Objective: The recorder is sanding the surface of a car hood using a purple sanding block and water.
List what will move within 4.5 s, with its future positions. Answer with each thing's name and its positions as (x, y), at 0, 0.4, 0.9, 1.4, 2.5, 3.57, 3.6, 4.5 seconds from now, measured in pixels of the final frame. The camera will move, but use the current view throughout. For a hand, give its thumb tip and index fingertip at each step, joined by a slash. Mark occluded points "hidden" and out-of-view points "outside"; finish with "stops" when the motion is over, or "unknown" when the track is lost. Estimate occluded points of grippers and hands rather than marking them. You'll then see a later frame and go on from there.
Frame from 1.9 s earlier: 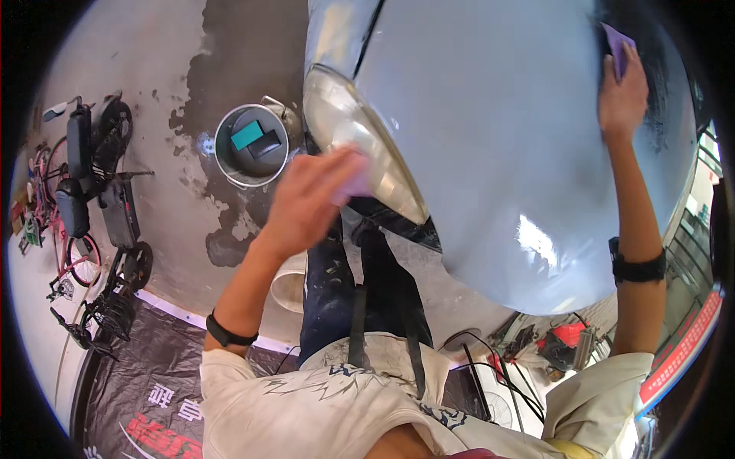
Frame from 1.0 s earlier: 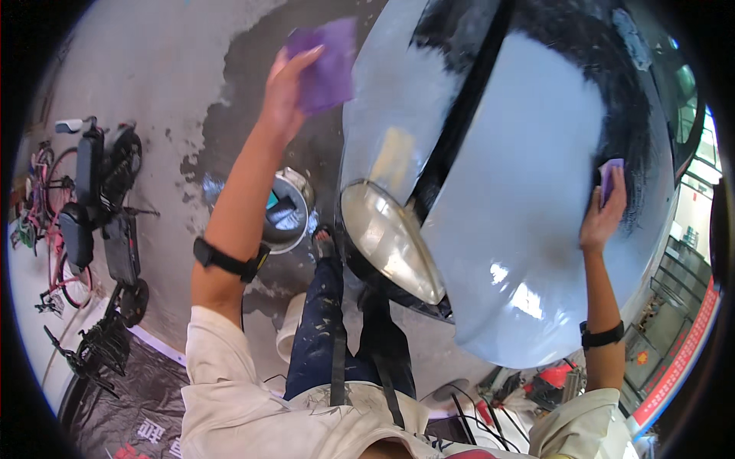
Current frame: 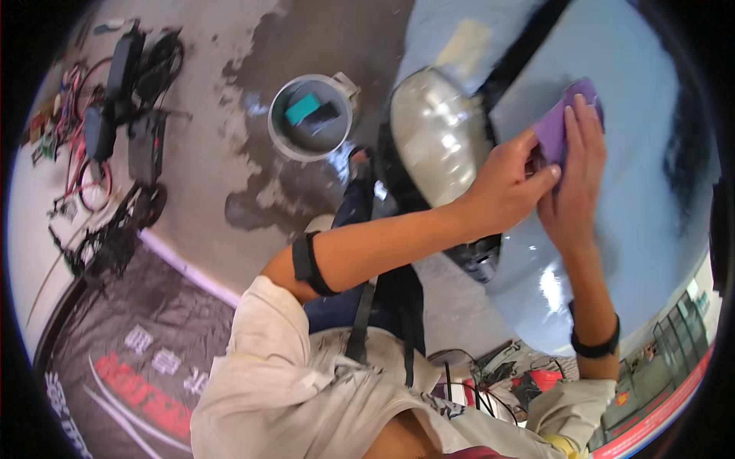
purple sandpaper sheet: hidden hidden hidden hidden (625, 33) (601, 101) (604, 80) (580, 122)
purple sandpaper sheet: (567, 120) (461, 128) (338, 140) (318, 132) hidden hidden hidden hidden
left hand: (567, 185)/(564, 143) (429, 145)/(424, 126) (332, 137)/(335, 134) (335, 134)/(337, 136) (631, 58)/(633, 20) (596, 111)/(612, 69) (599, 94)/(613, 53) (567, 132)/(581, 82)
right hand: (552, 159)/(567, 112) (652, 180)/(673, 169) unknown

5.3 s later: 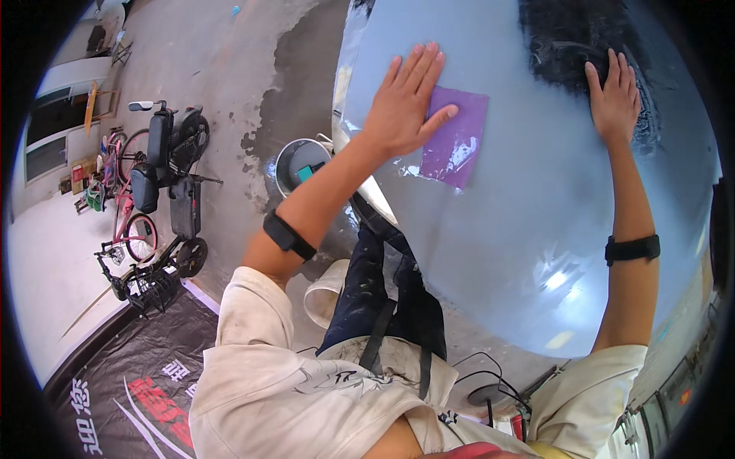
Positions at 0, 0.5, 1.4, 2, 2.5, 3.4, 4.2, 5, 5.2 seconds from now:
purple sandpaper sheet: (454, 137) (454, 137) (454, 137) (454, 137) (454, 137) hidden (519, 307) (553, 183) (548, 136)
left hand: (454, 110)/(440, 54) (475, 69)/(458, 22) (468, 27)/outside (424, 40)/(407, 4) (408, 54)/(389, 14) unknown

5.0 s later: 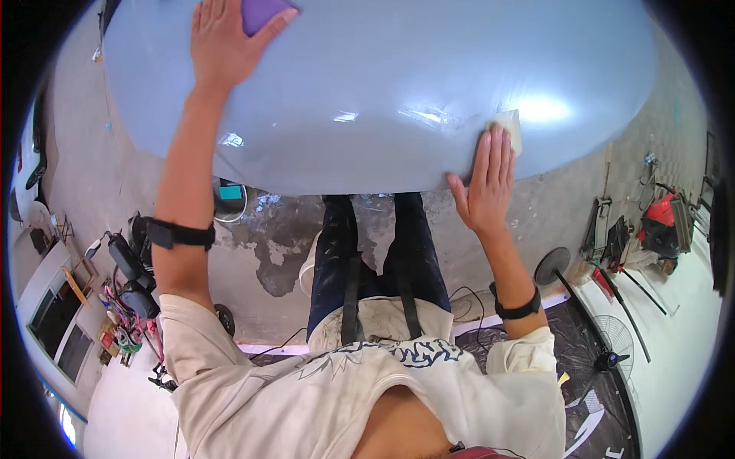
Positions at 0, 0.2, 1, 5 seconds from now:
purple sandpaper sheet: (260, 14) (224, 1) outside outside
left hand: (282, 17)/outside outside (361, 211)/(344, 178) (386, 193)/(384, 195)
right hand: (453, 167)/(485, 127) (461, 171)/(484, 130) (291, 38)/outside unknown

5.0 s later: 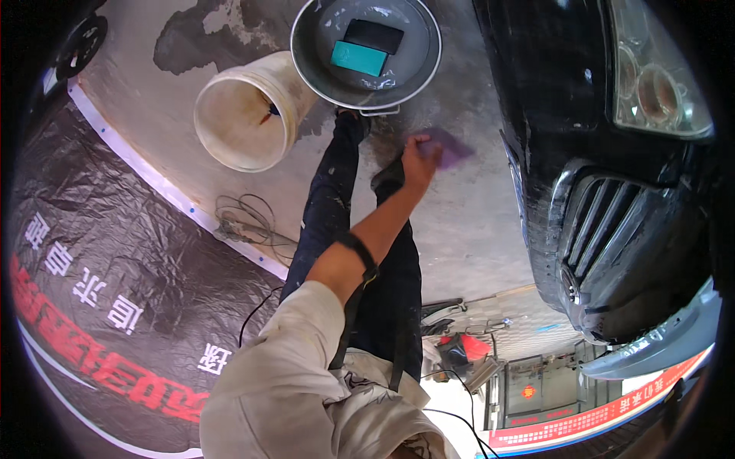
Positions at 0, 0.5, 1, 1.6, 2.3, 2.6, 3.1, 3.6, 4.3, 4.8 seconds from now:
purple sandpaper sheet: (443, 148) (380, 56) hidden hidden hidden hidden hidden hidden (244, 241) (275, 255)
left hand: (428, 139)/(422, 136) (374, 71)/(370, 51) (392, 100)/(397, 94) (308, 61)/(309, 44) unknown

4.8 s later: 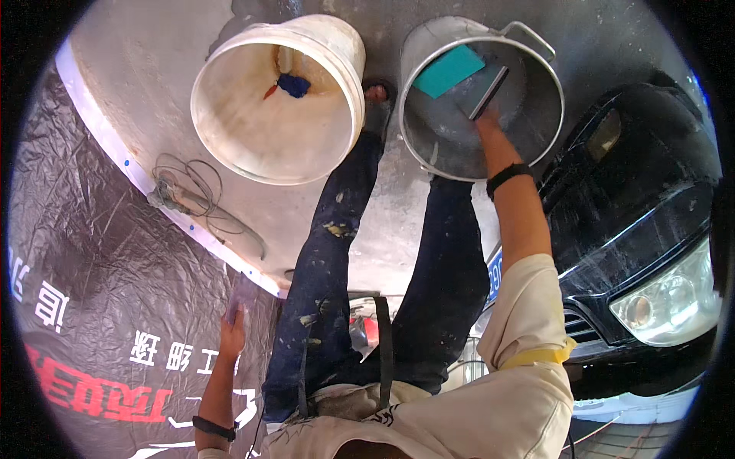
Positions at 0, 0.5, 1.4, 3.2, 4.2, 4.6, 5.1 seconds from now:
purple sandpaper sheet: (235, 298) (222, 271) (559, 384) (546, 389) (514, 398) (517, 396) (525, 396)
blue-grey cloth: (459, 179) (460, 166) (567, 388) (561, 400) stops
left hand: (238, 307)/(243, 301) (224, 285)/(220, 272) (543, 385)/(562, 392) (535, 386)/(557, 388) (512, 393)/(534, 392) (510, 392)/(532, 392) (516, 393)/(539, 389)
right hand: (453, 106)/(467, 90) (463, 198)/(479, 159) (574, 374)/(585, 380) (588, 365)/(596, 361) unknown

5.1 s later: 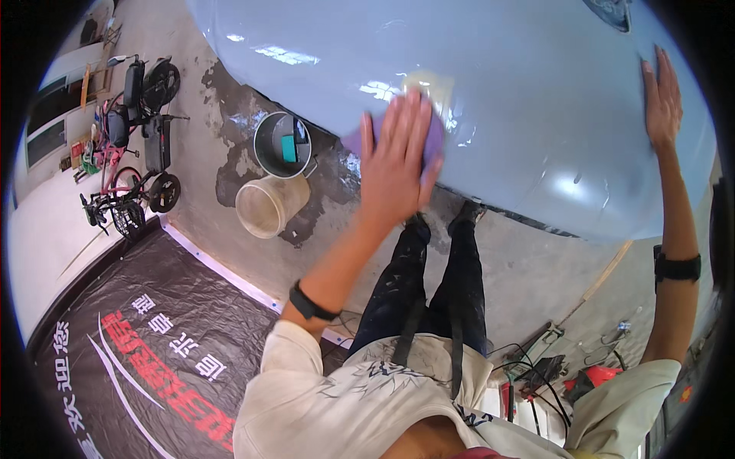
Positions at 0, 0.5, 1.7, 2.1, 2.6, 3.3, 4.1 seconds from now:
purple sandpaper sheet: (397, 135) (389, 96) (420, 141) (401, 125) (401, 170) (417, 119) (443, 193)
left hand: (439, 151)/(422, 97) (436, 129)/(418, 71) (463, 167)/(453, 113) (450, 146)/(427, 92) (434, 174)/(405, 128) (433, 114)/(405, 64) (435, 189)/(437, 137)

